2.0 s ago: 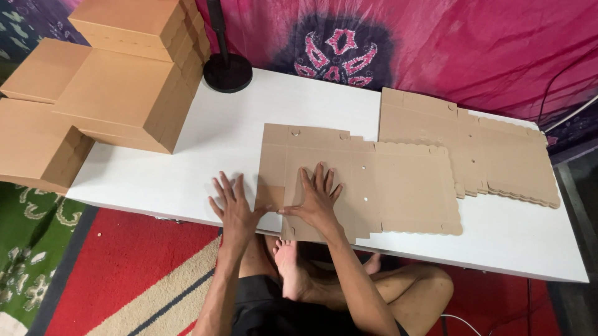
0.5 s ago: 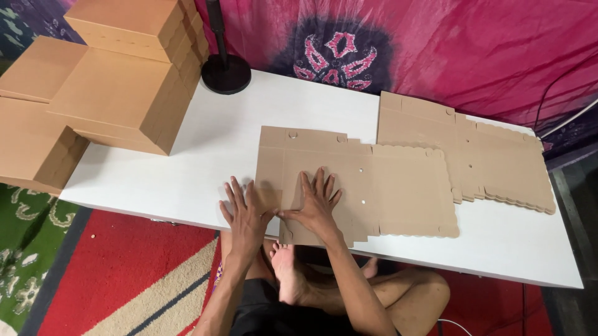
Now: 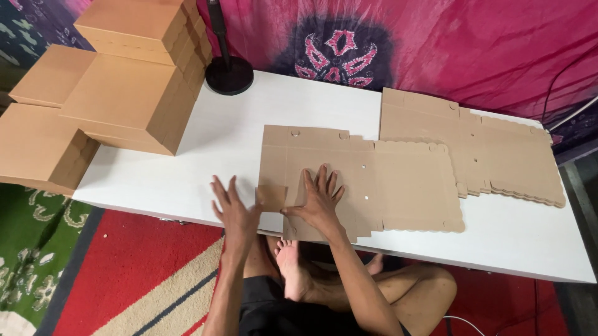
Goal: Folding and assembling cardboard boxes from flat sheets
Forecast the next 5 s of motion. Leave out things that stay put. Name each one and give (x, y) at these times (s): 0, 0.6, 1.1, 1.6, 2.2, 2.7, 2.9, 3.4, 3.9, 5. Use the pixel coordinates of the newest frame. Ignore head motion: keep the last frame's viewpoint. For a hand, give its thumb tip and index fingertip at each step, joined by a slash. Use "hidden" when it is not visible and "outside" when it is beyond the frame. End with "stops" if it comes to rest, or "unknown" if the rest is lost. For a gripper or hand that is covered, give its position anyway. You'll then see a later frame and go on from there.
left hand: (263, 201)/(234, 176) (273, 207)/(248, 179) (283, 205)/(264, 176) (280, 207)/(258, 181) (282, 207)/(258, 179) (251, 210)/(227, 179) (274, 207)/(251, 177) (255, 210)/(225, 181) (286, 203)/(265, 175) (260, 209)/(234, 186)
right hand: (281, 211)/(306, 171) (282, 211)/(306, 171) (286, 209)/(305, 170) (283, 211)/(305, 170) (284, 210)/(307, 171) (283, 210)/(307, 171) (282, 210)/(306, 170) (283, 210)/(306, 170) (284, 210)/(307, 170) (261, 212)/(286, 169)

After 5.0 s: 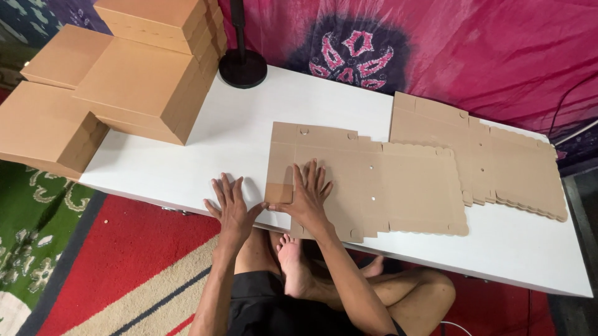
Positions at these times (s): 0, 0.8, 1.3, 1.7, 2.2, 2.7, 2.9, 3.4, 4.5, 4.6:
left hand: (267, 204)/(241, 180) (288, 204)/(270, 178) (260, 206)/(229, 176) (290, 203)/(275, 173) (265, 206)/(237, 175) (266, 205)/(243, 179) (266, 206)/(242, 180) (289, 205)/(265, 177) (283, 208)/(257, 177) (271, 206)/(238, 177)
right hand: (268, 208)/(294, 165) (291, 208)/(312, 171) (290, 208)/(312, 171) (293, 208)/(312, 171) (291, 209)/(314, 171) (268, 207)/(293, 166) (286, 210)/(314, 170) (288, 209)/(317, 173) stops

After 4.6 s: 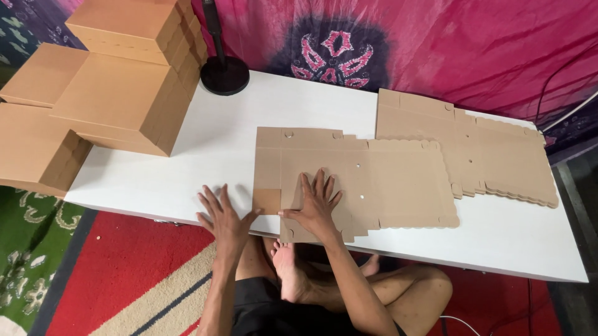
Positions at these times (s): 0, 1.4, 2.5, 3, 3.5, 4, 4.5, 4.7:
left hand: (260, 212)/(225, 185) (249, 208)/(219, 183) (266, 209)/(243, 182) (261, 208)/(235, 180) (253, 211)/(228, 186) (251, 213)/(227, 186) (283, 202)/(265, 178) (281, 202)/(263, 179)
right hand: (280, 214)/(303, 175) (278, 210)/(305, 174) (275, 209)/(304, 174) (279, 210)/(305, 174) (277, 210)/(300, 172) (267, 213)/(298, 174) (288, 212)/(301, 175) (286, 212)/(302, 176)

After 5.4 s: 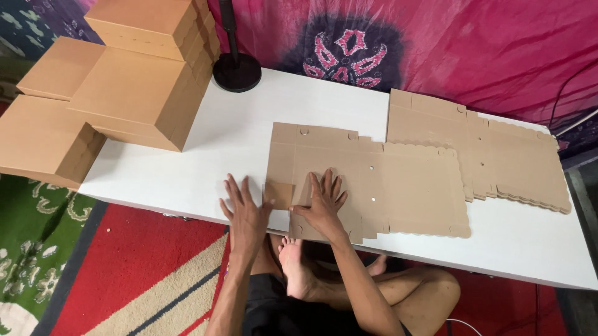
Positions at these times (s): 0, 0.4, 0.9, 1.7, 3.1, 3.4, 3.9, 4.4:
left hand: (275, 201)/(246, 177) (277, 208)/(242, 182) (287, 203)/(262, 172) (265, 205)/(239, 182) (259, 206)/(228, 181) (285, 204)/(266, 177) (265, 199)/(240, 174) (265, 202)/(232, 174)
right hand: (291, 209)/(312, 175) (292, 210)/(312, 175) (293, 208)/(311, 174) (275, 205)/(299, 168) (288, 209)/(312, 176) stops

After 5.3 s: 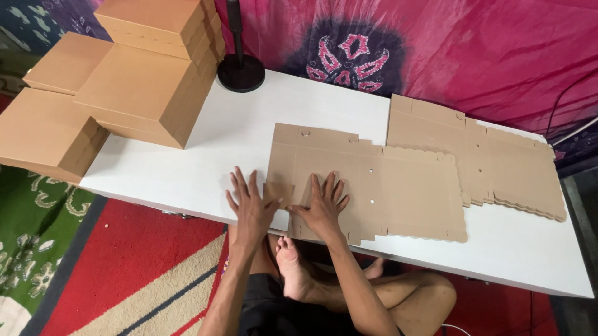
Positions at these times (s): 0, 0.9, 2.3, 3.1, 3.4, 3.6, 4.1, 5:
left hand: (282, 202)/(255, 172) (285, 205)/(262, 174) (287, 196)/(277, 176) (287, 200)/(272, 181) (269, 200)/(241, 174) (258, 200)/(239, 175) (267, 202)/(236, 171) (263, 199)/(228, 174)

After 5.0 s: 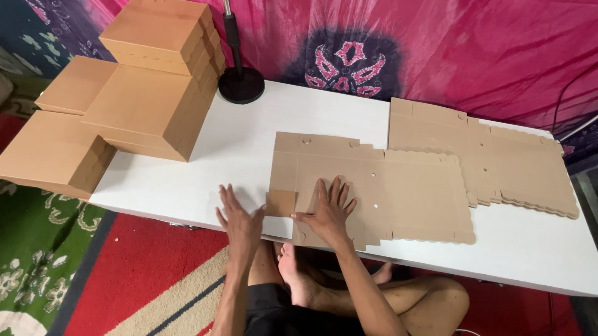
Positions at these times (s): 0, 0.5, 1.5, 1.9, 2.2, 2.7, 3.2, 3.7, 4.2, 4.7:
left hand: (265, 208)/(230, 185) (267, 210)/(239, 176) (281, 209)/(265, 181) (289, 212)/(275, 183) (265, 211)/(237, 181) (287, 211)/(258, 182) (289, 212)/(271, 184) (267, 211)/(242, 183) (289, 216)/(269, 190) (276, 213)/(250, 183)

